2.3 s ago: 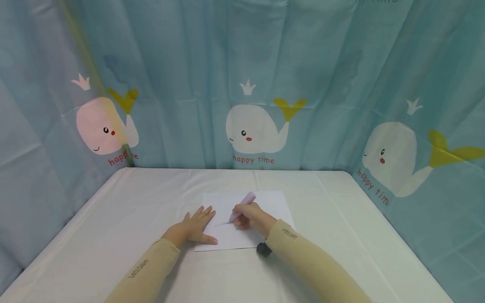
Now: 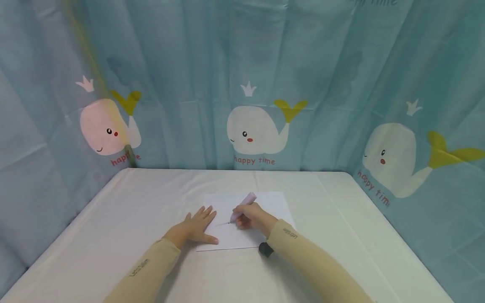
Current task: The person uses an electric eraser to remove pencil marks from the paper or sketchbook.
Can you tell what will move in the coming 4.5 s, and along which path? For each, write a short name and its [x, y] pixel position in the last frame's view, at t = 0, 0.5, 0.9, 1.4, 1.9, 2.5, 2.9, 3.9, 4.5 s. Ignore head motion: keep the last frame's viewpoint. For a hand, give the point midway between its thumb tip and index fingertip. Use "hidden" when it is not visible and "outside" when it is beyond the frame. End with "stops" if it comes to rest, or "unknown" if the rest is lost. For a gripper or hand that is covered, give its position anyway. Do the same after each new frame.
left hand: [211, 229] [203, 234] [202, 235] unknown

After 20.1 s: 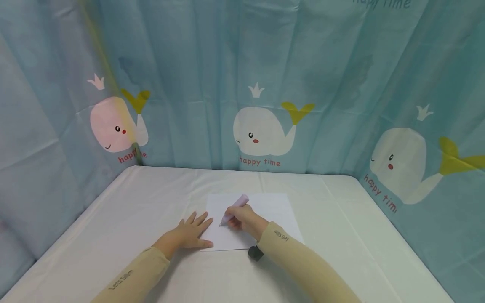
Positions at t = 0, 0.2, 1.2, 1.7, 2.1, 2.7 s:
lilac electric eraser: [235, 210] [232, 212] [254, 203] [312, 210] [318, 216] hidden
right hand: [223, 216] [221, 217] [244, 206] [305, 209] [319, 215] unknown

